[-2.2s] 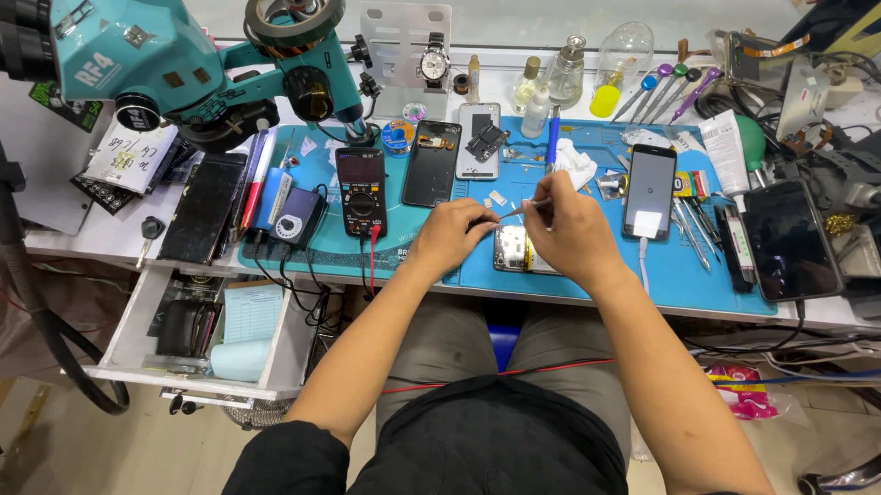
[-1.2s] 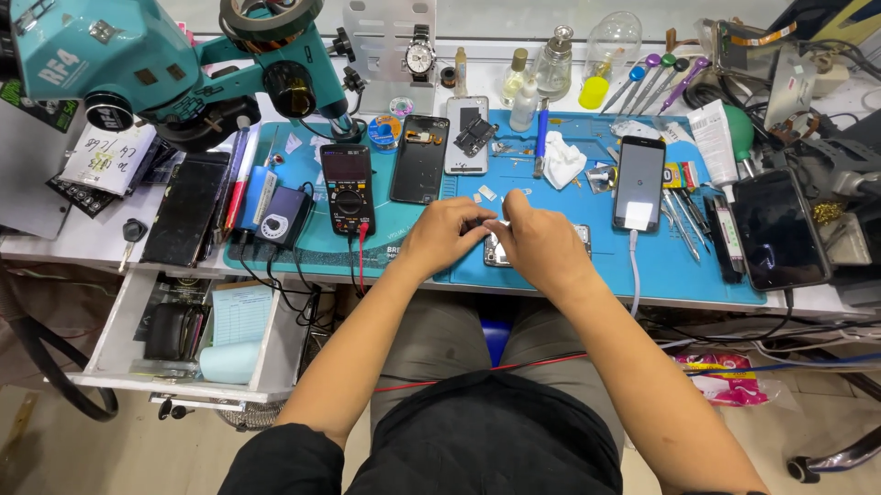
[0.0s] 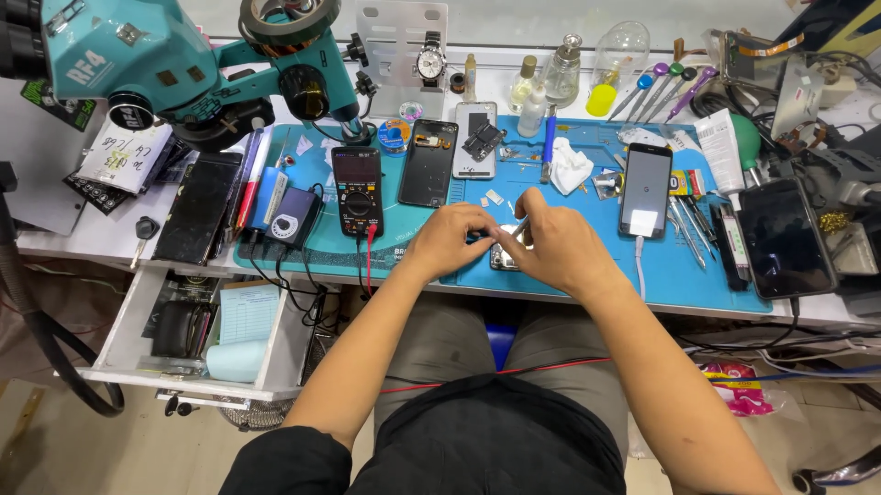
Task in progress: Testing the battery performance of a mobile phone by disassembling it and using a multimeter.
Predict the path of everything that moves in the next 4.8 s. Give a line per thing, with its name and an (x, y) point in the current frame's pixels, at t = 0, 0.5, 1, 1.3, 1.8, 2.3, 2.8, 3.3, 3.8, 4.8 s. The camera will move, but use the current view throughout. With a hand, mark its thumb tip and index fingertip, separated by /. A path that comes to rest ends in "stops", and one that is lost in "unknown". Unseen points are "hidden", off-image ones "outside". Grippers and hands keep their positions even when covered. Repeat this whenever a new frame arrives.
black smartphone with lit screen: (644, 191) (644, 191) (644, 191) (644, 191) (644, 191) (644, 191) (644, 191) (644, 191) (646, 189) (622, 185)
red-capped screwdriver and metal tweezers: (520, 228) (525, 228) (527, 228) (529, 228) (693, 202) (758, 204) (694, 180) (716, 180) (696, 191) (689, 199)
white charging cable: (640, 272) (640, 272) (640, 272) (640, 272) (640, 272) (640, 272) (640, 272) (640, 272) (640, 272) (610, 302)
left hand: (493, 240)/(498, 236) (492, 246)/(499, 237) (498, 250)/(500, 245) (498, 250)/(498, 245) (502, 245)/(500, 242) (501, 246)/(500, 243) (501, 246)/(501, 243) (501, 246)/(500, 242) (500, 246)/(499, 241) (553, 215)/(578, 210)
right hand: (504, 236)/(519, 222) (519, 230)/(526, 219) (521, 228)/(529, 220) (527, 228)/(535, 223) (713, 194)/(724, 197) (785, 194)/(819, 150) (707, 210)/(680, 174) (718, 206)/(701, 173) (634, 201)/(674, 209) (583, 221)/(665, 200)

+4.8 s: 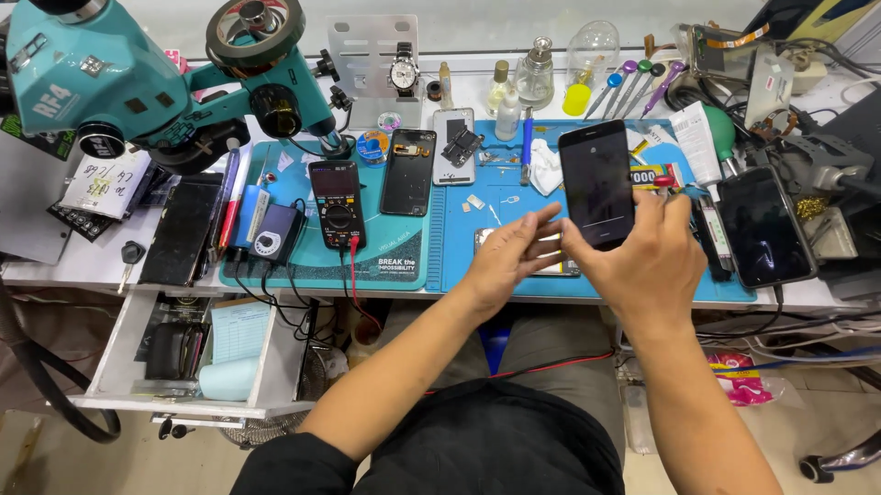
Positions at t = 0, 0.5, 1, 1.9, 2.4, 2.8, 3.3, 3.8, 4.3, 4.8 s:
black smartphone with lit screen: (596, 184) (579, 206) (581, 207) (572, 204) (569, 203) (570, 204) (567, 200) (564, 200) (563, 202) (556, 201)
red-capped screwdriver and metal tweezers: (663, 194) (655, 215) (660, 201) (642, 258) (641, 258) (639, 260) (639, 252) (616, 239) (606, 241) (638, 245)
white charging cable: (596, 301) (576, 320) (571, 323) (568, 317) (568, 317) stops
left hand: (534, 217)/(560, 211) (536, 226)/(564, 220) (537, 224)/(561, 241) (531, 221)/(560, 217) (529, 219)/(557, 215) (530, 221)/(558, 218) (530, 216)/(556, 214) stops
right hand: (563, 222)/(641, 197) (579, 254)/(619, 224) (603, 227)/(620, 232) (628, 268)/(590, 239) (629, 270)/(589, 240) (629, 272)/(588, 241) (633, 266)/(589, 233) (616, 260)/(569, 230) (608, 262)/(559, 232) (630, 262)/(587, 223)

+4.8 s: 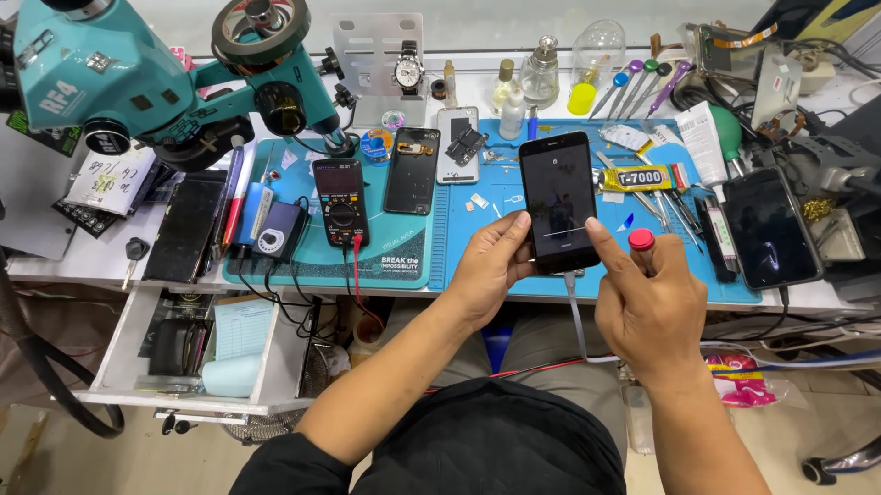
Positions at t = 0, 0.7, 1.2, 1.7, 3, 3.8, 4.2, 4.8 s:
red-capped screwdriver and metal tweezers: (641, 247) (637, 244) (638, 252) (635, 257) (578, 275) (672, 232) (607, 258) (610, 254)
right hand: (633, 264)/(590, 224) (633, 263)/(589, 226) (632, 266)/(586, 235) (633, 271)/(585, 243) (579, 289)/(538, 266) (609, 251)/(624, 214) (578, 277)/(553, 237) (587, 275)/(560, 235)

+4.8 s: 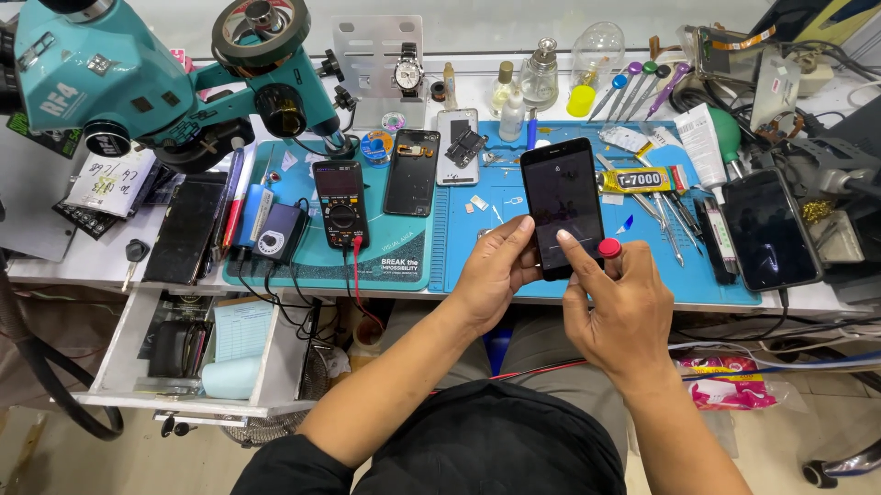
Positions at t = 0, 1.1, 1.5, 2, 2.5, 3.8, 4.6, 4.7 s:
black smartphone with lit screen: (563, 206) (579, 223) (577, 221) (579, 216) (575, 216) (636, 168) (636, 177) (636, 177)
red-capped screwdriver and metal tweezers: (610, 256) (643, 252) (720, 229) (609, 263) (608, 258) (679, 166) (610, 207) (589, 216)
white charging cable: hidden (572, 331) (575, 330) hidden hidden (657, 288) hidden hidden
left hand: (527, 223)/(554, 224) (540, 230)/(568, 228) (538, 230)/(564, 237) (538, 230)/(563, 225) (536, 228)/(564, 222) (463, 217)/(463, 187) (491, 285)/(493, 203) (489, 284)/(491, 205)
right hand: (587, 277)/(560, 237) (632, 266)/(585, 247) (692, 246)/(671, 203) (607, 277)/(562, 242) (606, 273)/(559, 238) (612, 192)/(668, 195) (593, 217)/(582, 182) (572, 223)/(570, 187)

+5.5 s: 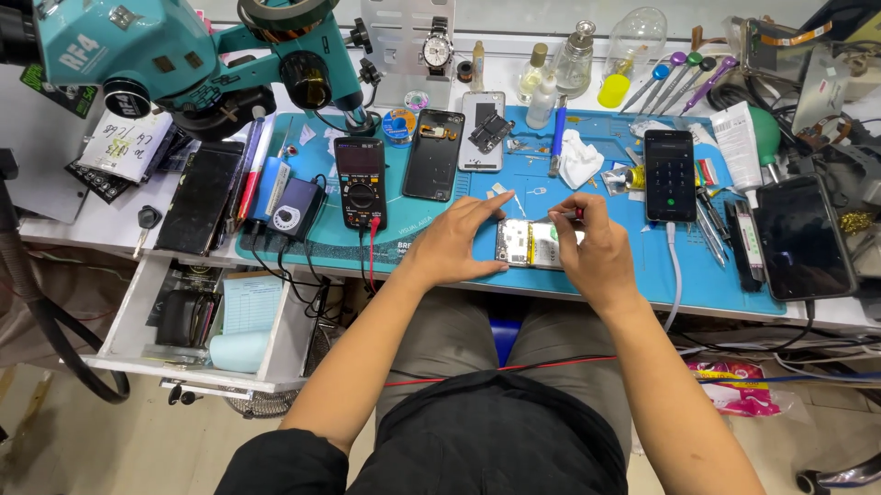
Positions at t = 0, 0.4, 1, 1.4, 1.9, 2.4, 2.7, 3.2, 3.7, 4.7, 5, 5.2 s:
red-capped screwdriver and metal tweezers: (564, 217) (560, 230) (538, 234) (526, 235) (533, 224) (537, 221) (535, 220) (514, 221) (502, 206) (493, 220) stops
left hand: (503, 271)/(510, 196) (502, 272)/(511, 196) (503, 273)/(512, 197) (504, 272)/(513, 200) (507, 262)/(508, 213) (467, 190)/(471, 190) (462, 187)/(467, 185) (464, 186)/(466, 182) (479, 192)/(487, 176) (491, 234)/(490, 235) stops
right hand: (557, 216)/(568, 208) (552, 228)/(564, 220) (529, 234)/(540, 225) (517, 231)/(529, 229) (533, 223)/(543, 217) (534, 218)/(543, 218) (528, 220)/(539, 217) (511, 223)/(516, 215) (504, 211)/(513, 205) (498, 220)/(500, 212) (507, 221)/(502, 212) (502, 215)/(506, 209)

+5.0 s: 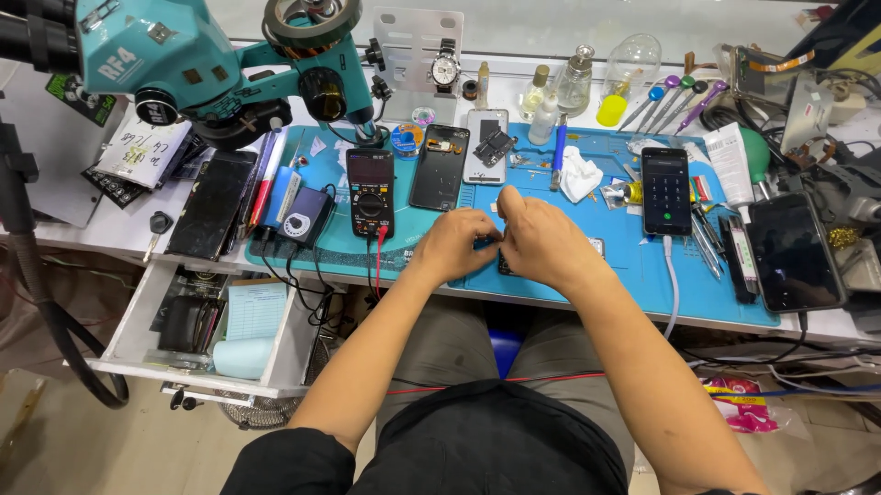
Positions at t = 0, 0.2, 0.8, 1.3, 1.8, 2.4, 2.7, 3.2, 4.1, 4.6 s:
red-capped screwdriver and metal tweezers: (501, 231) (501, 227) (514, 233) (519, 224) (532, 236) (509, 238) (517, 234) (523, 233) (515, 232) (513, 232)
left hand: (497, 244)/(494, 244) (497, 243)/(496, 243) (495, 245)/(498, 241) (498, 245)/(500, 239) (500, 237)/(501, 232) (460, 186)/(460, 184) (484, 209)/(492, 196) (501, 252)/(508, 247) (499, 256)/(499, 256) (499, 254)/(499, 256)
right hand: (513, 230)/(509, 221) (508, 225)/(512, 219) (514, 230)/(511, 217) (516, 221)/(524, 212) (529, 237)/(537, 231) (507, 241)/(520, 239) (515, 243)/(522, 231) (519, 235)/(528, 225) (511, 237)/(522, 231) (510, 236)/(520, 230)

